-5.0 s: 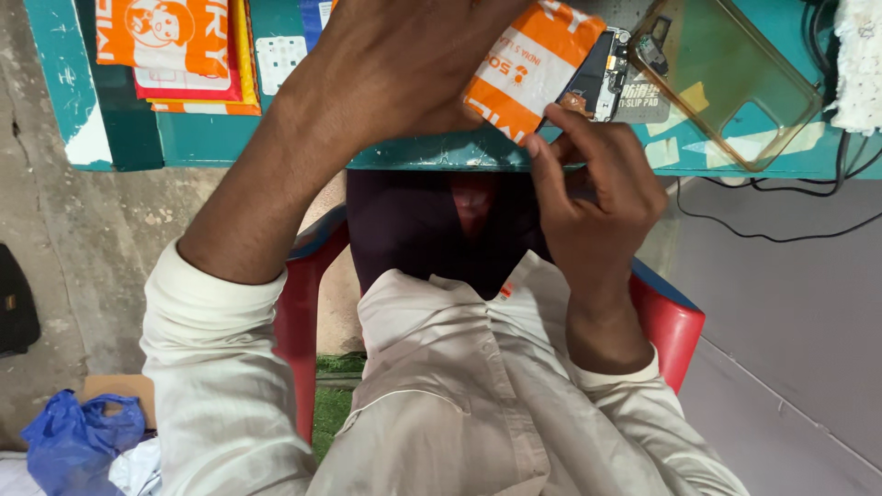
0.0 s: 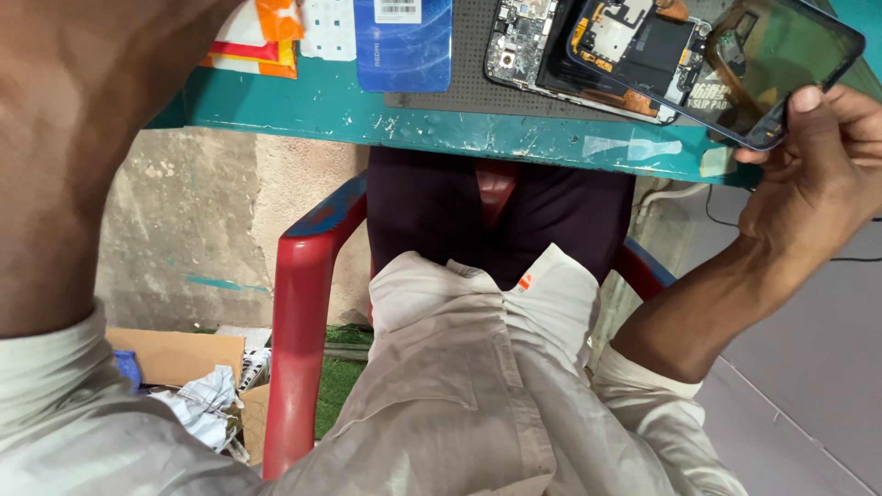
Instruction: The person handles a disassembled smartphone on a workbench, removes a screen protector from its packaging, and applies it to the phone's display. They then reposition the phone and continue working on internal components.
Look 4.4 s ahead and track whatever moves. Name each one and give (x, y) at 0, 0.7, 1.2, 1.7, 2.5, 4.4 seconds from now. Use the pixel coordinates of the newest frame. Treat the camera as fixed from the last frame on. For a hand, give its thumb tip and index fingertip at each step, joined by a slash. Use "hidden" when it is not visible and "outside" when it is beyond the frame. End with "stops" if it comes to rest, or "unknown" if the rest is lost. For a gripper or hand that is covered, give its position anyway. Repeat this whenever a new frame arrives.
orange and white plastic packet: (259, 18) (186, 16) stops
blue-edged phone housing frame: (714, 62) (709, 47) (642, 34) (575, 21) hidden hidden
opened smartphone with exposed battery: (590, 61) (590, 61) (590, 61) (590, 61) (552, 51) (540, 49)
left hand: (193, 29)/(196, 4) (399, 56)/(422, 13) (507, 82)/outside (454, 50)/(403, 18) unknown
right hand: (809, 104)/(800, 103) (810, 87)/(799, 90) (789, 44)/(778, 48) (731, 32)/(732, 30) (543, 135)/(613, 17) (526, 108)/(575, 3)

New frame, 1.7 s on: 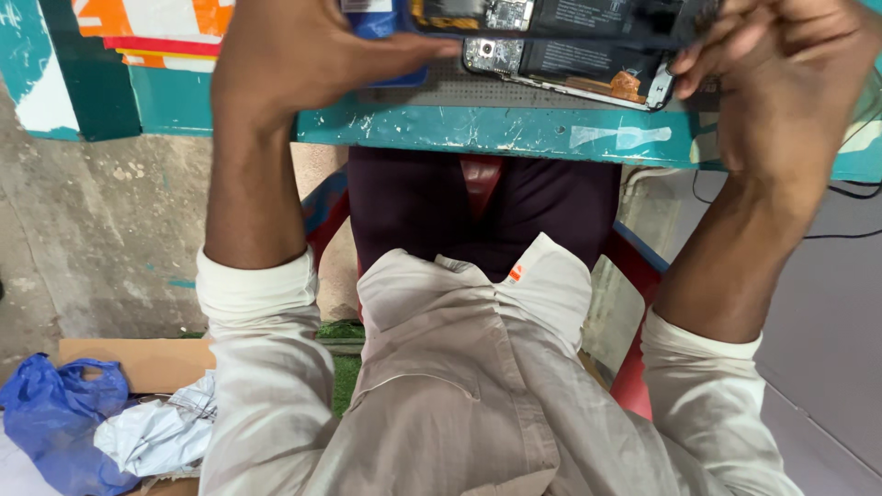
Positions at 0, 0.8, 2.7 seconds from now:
opened smartphone with exposed battery: (568, 61) (535, 48) (523, 47)
right hand: (714, 26)/(715, 24) (529, 132)/(597, 13) (511, 106)/outside

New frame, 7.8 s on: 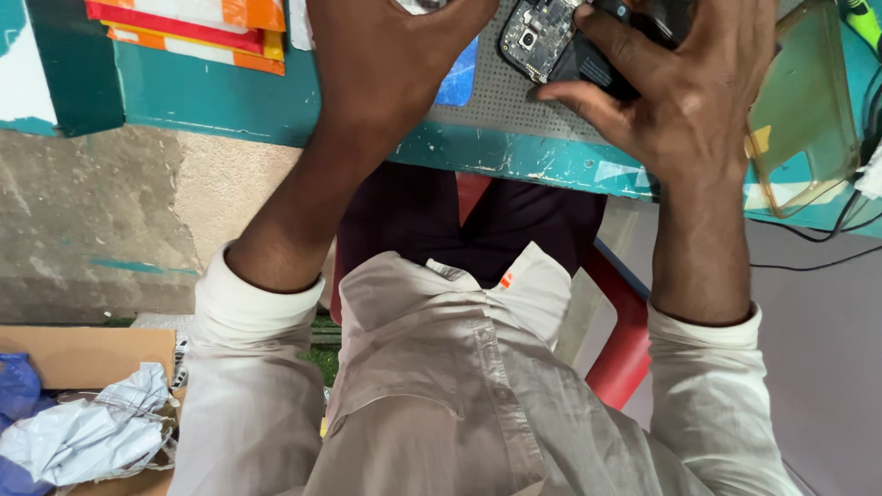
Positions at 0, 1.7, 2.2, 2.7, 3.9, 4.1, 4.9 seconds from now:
blue-edged phone housing frame: hidden hidden hidden hidden (641, 118) (631, 120) (593, 133)
opened smartphone with exposed battery: (582, 55) (581, 58) (580, 60) (579, 63) (611, 80) stops
right hand: (570, 125)/(600, 24) (556, 115)/(594, 61) (547, 98)/(584, 70) (589, 77)/(623, 41) (774, 141)/(631, 131) (761, 116)/(625, 141) (716, 222)/(629, 143)

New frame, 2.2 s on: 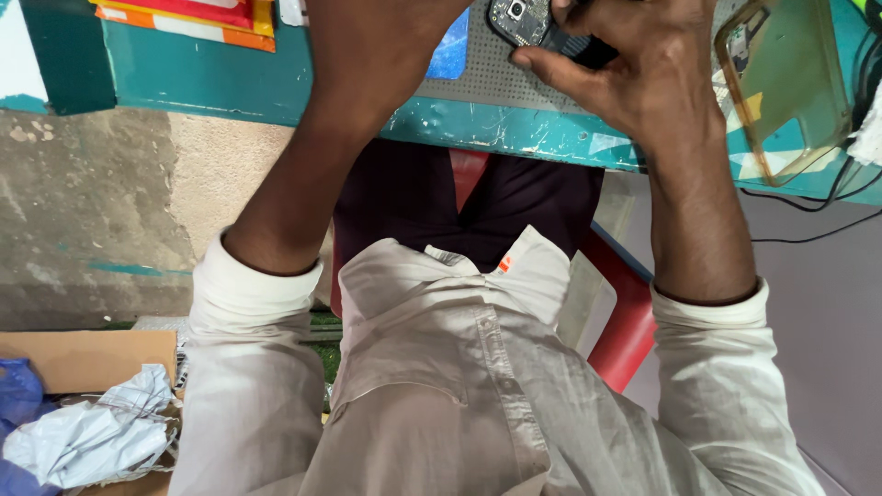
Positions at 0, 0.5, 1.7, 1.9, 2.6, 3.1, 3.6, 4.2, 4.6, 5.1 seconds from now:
blue-edged phone housing frame: hidden hidden (626, 79) (617, 83) (578, 92) (599, 58) (588, 55) (590, 45) (580, 35) (573, 32)
opened smartphone with exposed battery: (565, 30) (564, 33) (596, 48) (596, 48) (596, 48) (596, 48) (596, 48) (596, 48) (581, 39) (573, 37)
right hand: (534, 68)/(569, 38) (574, 44)/(605, 4) (760, 97)/(620, 100) (746, 76)/(615, 111) (704, 173)/(617, 106) (617, 130)/(707, 18) (607, 124)/(682, 21) (588, 132)/(629, 45) (580, 109)/(604, 41) (590, 105)/(612, 24)

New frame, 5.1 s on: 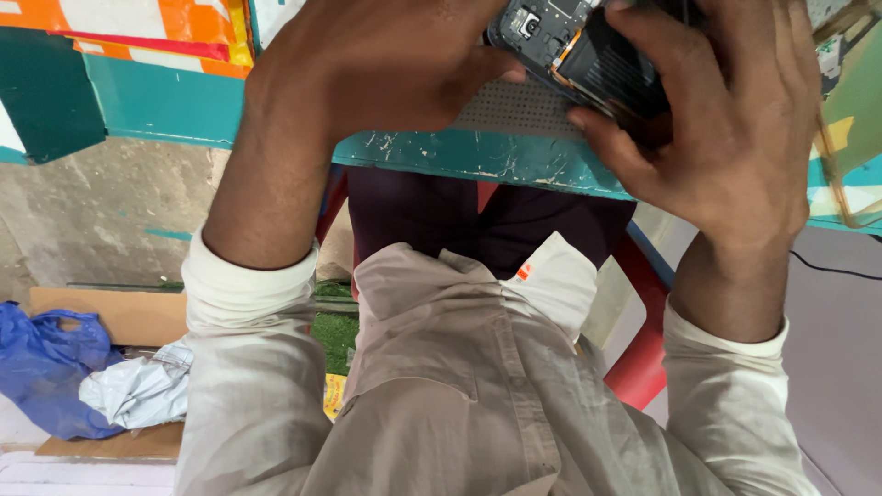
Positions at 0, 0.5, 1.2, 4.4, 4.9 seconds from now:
right hand: (622, 130)/(652, 49) (629, 133)/(651, 66) (624, 142)/(633, 63) (625, 145)/(628, 62) (629, 140)/(626, 68)

